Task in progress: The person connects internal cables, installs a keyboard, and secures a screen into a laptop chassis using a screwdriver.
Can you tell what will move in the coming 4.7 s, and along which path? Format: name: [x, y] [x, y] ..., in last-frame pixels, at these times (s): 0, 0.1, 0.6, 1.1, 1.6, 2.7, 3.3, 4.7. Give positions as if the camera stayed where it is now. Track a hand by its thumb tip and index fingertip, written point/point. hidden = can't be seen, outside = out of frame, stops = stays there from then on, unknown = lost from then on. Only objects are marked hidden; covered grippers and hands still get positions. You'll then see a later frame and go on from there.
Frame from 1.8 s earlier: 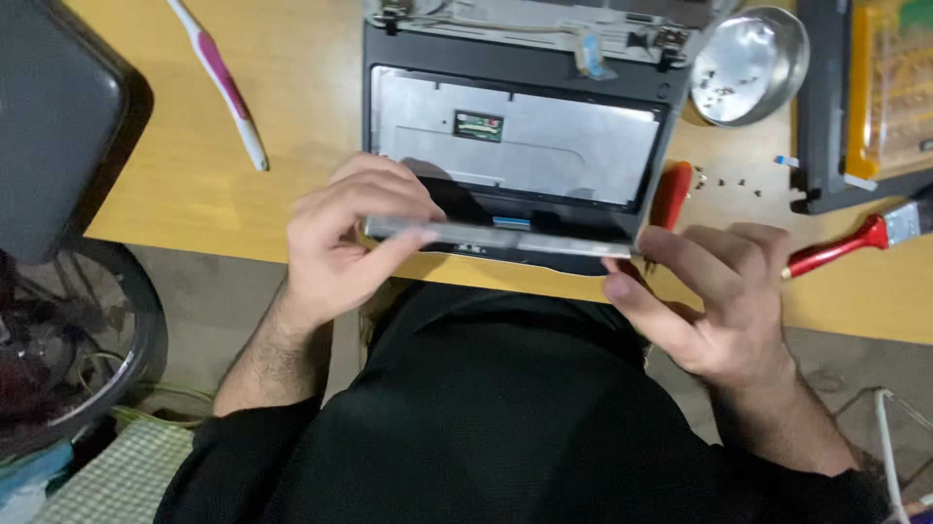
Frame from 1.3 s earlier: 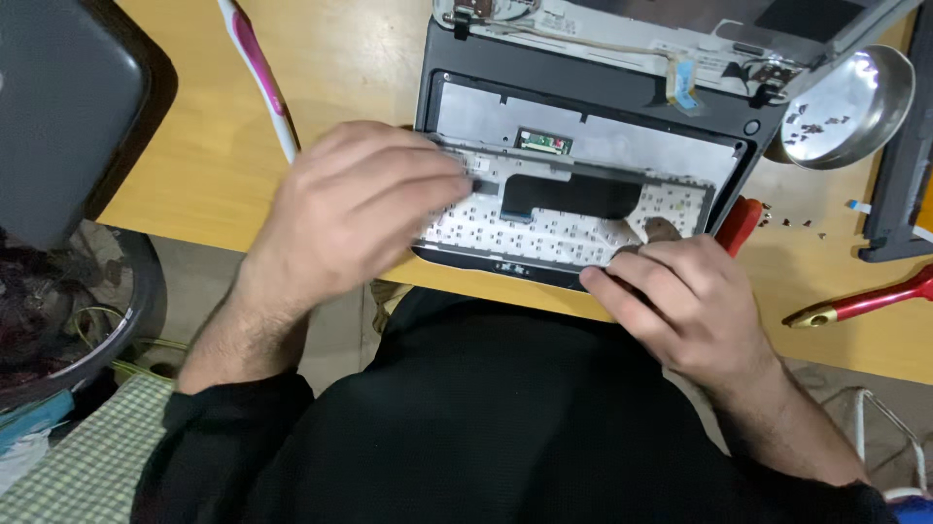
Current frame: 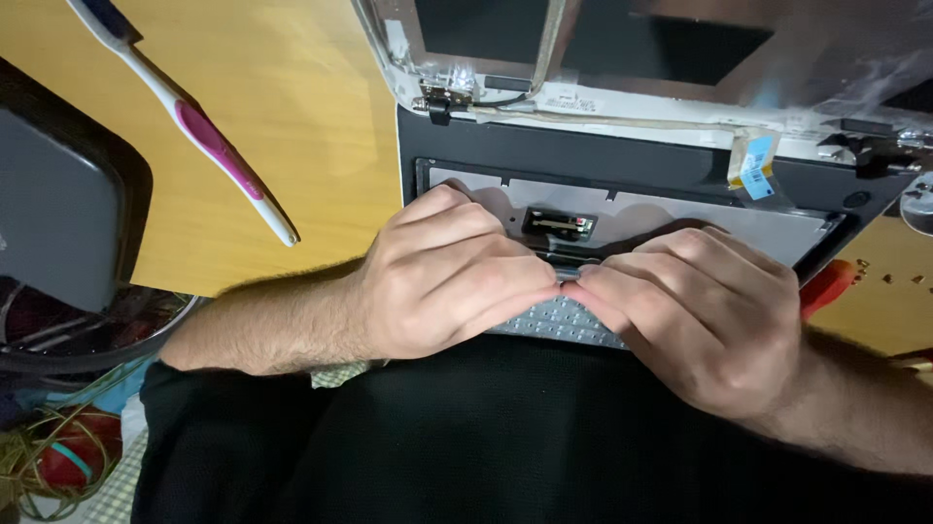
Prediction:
black laptop keyboard: [561, 313] [560, 308] [561, 295] [562, 295] [563, 295] [571, 290] [570, 287] [567, 297]
left hand: [558, 283]/[550, 268] [547, 267]/[547, 259] [544, 239]/[539, 239] [547, 269]/[558, 235] [549, 291]/[557, 232] [559, 299]/[559, 227] [559, 298]/[551, 225] [548, 291]/[563, 269]
right hand: [570, 289]/[586, 276] [559, 283]/[586, 272] [570, 266]/[580, 246] [580, 252]/[570, 240] [567, 253]/[577, 234] [596, 235]/[578, 238] [588, 242]/[565, 231] [580, 267]/[570, 234]

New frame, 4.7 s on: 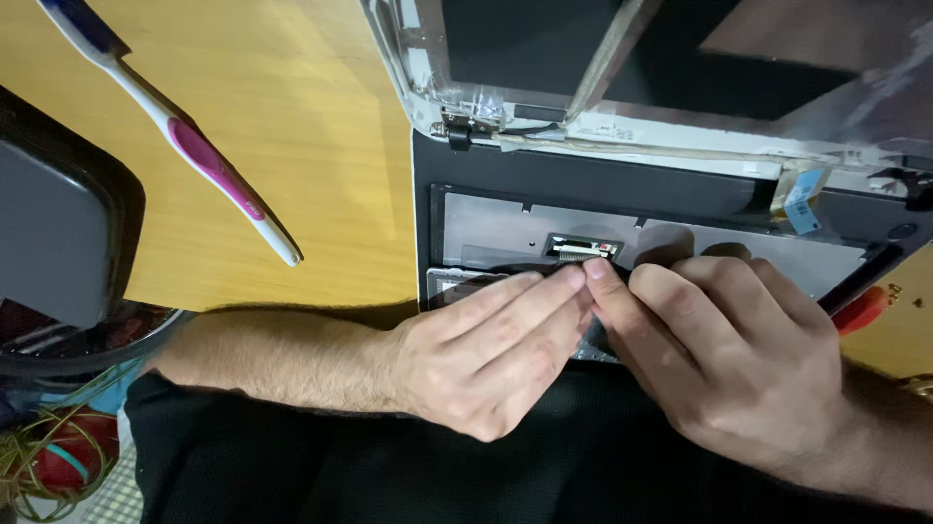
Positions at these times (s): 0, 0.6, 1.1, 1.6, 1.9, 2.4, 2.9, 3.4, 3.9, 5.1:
black laptop keyboard: [595, 335] [597, 341] [617, 338] [615, 349] [614, 352] [623, 353] [619, 348] [618, 338] stops
red and orange screwdriver: [860, 311] [860, 311] [860, 311] [860, 311] [858, 326] [904, 377] [752, 362] [753, 302] [743, 298] [754, 317]
left hand: [580, 336]/[592, 308] [584, 342]/[596, 297] [582, 354]/[601, 292] [582, 373]/[597, 288] [584, 384]/[596, 291] [590, 375]/[602, 288] [588, 369]/[611, 285] [590, 357]/[611, 281] [589, 357]/[608, 280] [590, 369]/[606, 280]
right hand: [605, 298]/[596, 266] [603, 301]/[594, 267] [763, 360]/[763, 334] [816, 344]/[866, 327] [812, 346]/[885, 317] [881, 386]/[843, 336] [650, 329]/[723, 271] [646, 303]/[758, 252] [641, 305]/[742, 249] [651, 301]/[722, 273]

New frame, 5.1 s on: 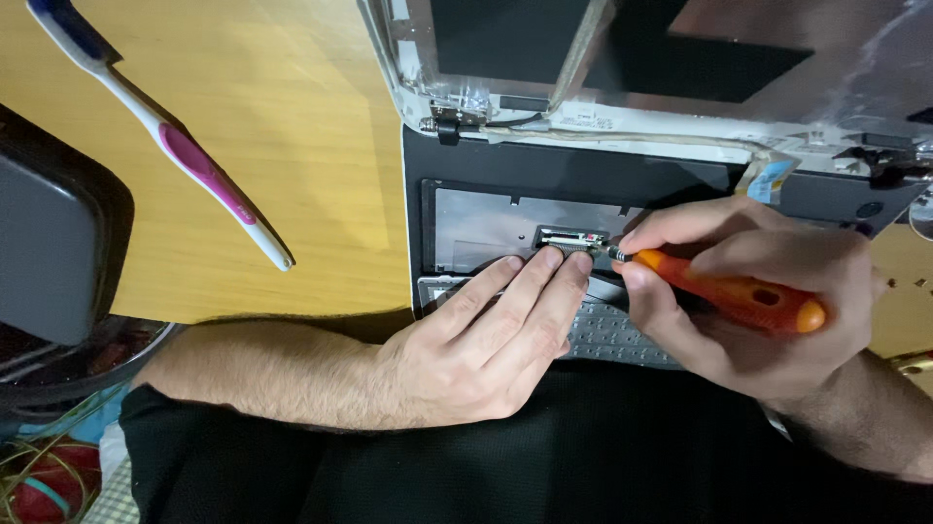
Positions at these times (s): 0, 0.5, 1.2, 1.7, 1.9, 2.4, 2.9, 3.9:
black laptop keyboard: [598, 323] [591, 325] [586, 324] [588, 324] [587, 324] [595, 352] [597, 332] [623, 302]
red and orange screwdriver: [717, 288] [676, 289] [674, 291] [700, 289] [696, 290] [717, 331] outside [842, 455]
left hand: [573, 355]/[584, 270] [572, 335]/[582, 273] [568, 330]/[579, 273] [565, 348]/[581, 271] [565, 347]/[580, 271] [570, 379]/[577, 313] [490, 383]/[522, 336] [494, 280]/[507, 224]
right hand: [627, 287]/[690, 255] [606, 307]/[656, 282] [601, 303]/[644, 299] [620, 288]/[666, 286] [618, 295]/[664, 286] [630, 322]/[733, 296] [873, 385]/outside [776, 320]/[824, 276]

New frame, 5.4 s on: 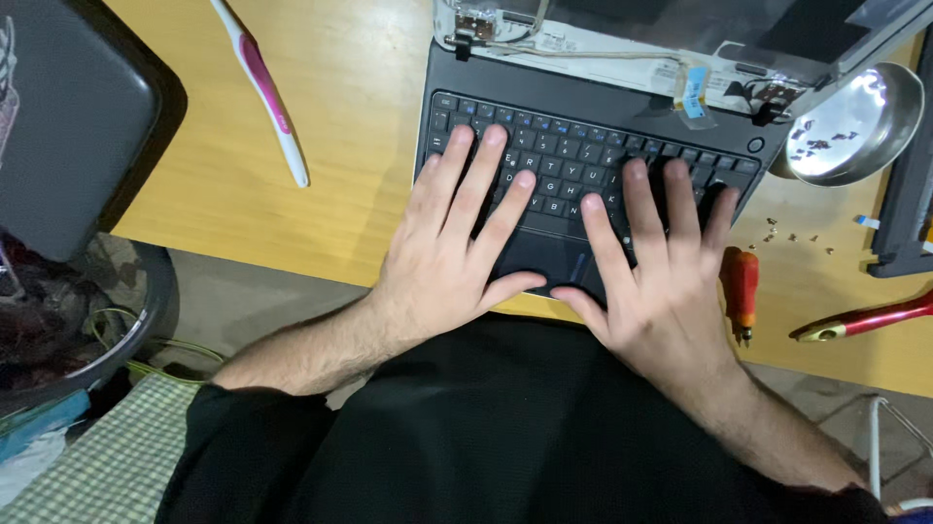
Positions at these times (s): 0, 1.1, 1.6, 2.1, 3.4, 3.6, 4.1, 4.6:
black laptop keyboard: [576, 172] [577, 166] [575, 169] [594, 182] [580, 173] [573, 166] [564, 170] [580, 177]
left hand: [555, 281]/[532, 178] [548, 239]/[485, 136] [552, 257]/[485, 134] [559, 240]/[516, 145] [550, 236]/[512, 149] [545, 237]/[510, 149] [534, 235]/[506, 146] [539, 247]/[525, 159]
right hand: [546, 292]/[587, 200] [543, 297]/[587, 198] [544, 297]/[587, 198] [609, 277]/[695, 195] [560, 261]/[640, 225] [541, 272]/[614, 236] [468, 289]/[562, 221] [592, 337]/[631, 328]

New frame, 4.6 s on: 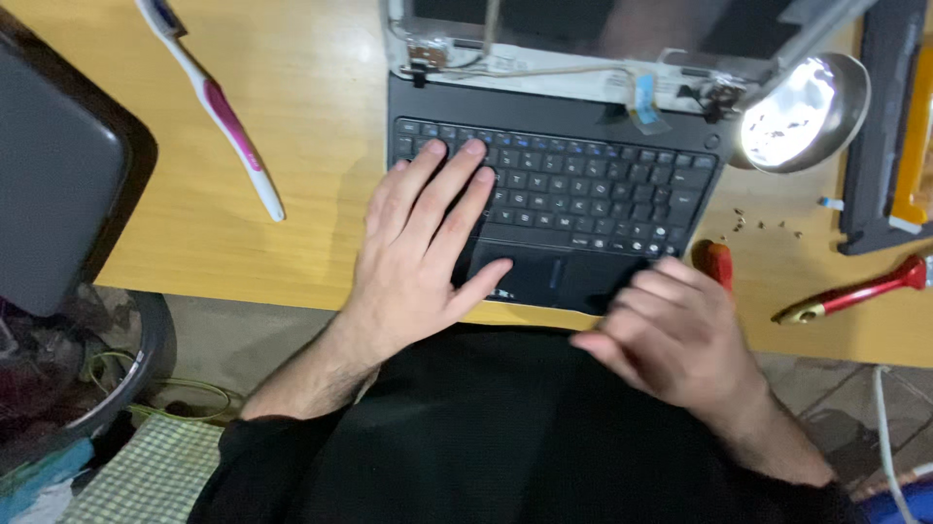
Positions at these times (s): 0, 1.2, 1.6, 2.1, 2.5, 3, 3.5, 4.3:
black laptop keyboard: [545, 186] [568, 190] [535, 236] [520, 312] [535, 407] [535, 428] [534, 410] [542, 424]
open laptop chassis: [554, 128] [567, 127] [526, 168] [522, 252] [540, 356] [540, 403] [542, 385] [545, 413]
left hand: [515, 258]/[490, 174] [446, 129]/[400, 27] [356, 123]/[357, 154] [350, 193]/[374, 165] [383, 305]/[392, 278] [409, 348]/[415, 310] [399, 324]/[411, 306] [406, 338]/[434, 338]
right hand: [575, 341]/[612, 328] [641, 309]/[675, 278] [607, 340]/[630, 280] [619, 402]/[624, 375] [633, 477]/[631, 467] outside/[640, 484] [641, 517]/[636, 486] outside/[670, 490]

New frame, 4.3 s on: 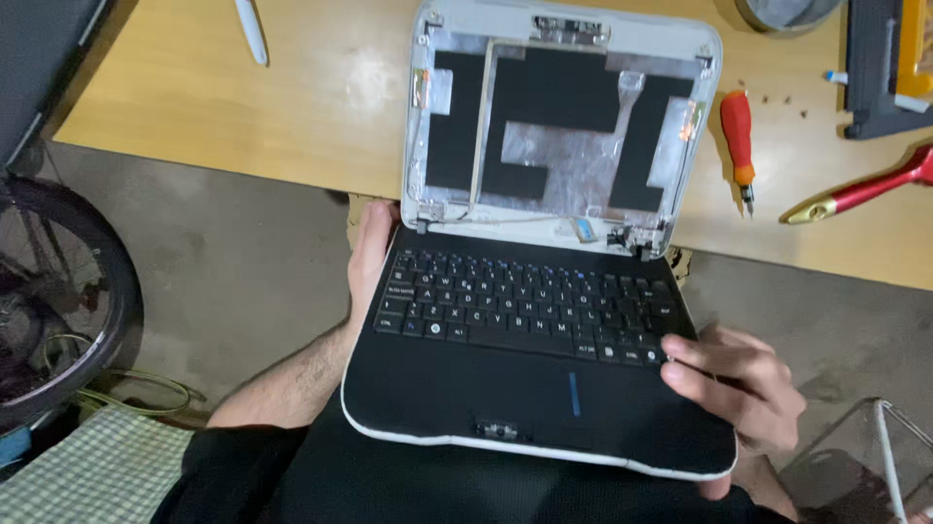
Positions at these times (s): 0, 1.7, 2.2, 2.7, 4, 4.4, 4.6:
black laptop keyboard: [528, 309] [509, 347] [510, 343] [510, 343] hidden hidden hidden
open laptop chassis: [532, 255] [499, 307] [550, 140] stops
LCD screen panel: hidden hidden outside [558, 42] [531, 311] stops
right hand: [719, 492]/[674, 369] [677, 364]/[570, 316] [557, 201]/[524, 167] [690, 100]/[726, 24] [666, 367]/[623, 354] [660, 367]/[621, 347] [680, 416]/[611, 345]

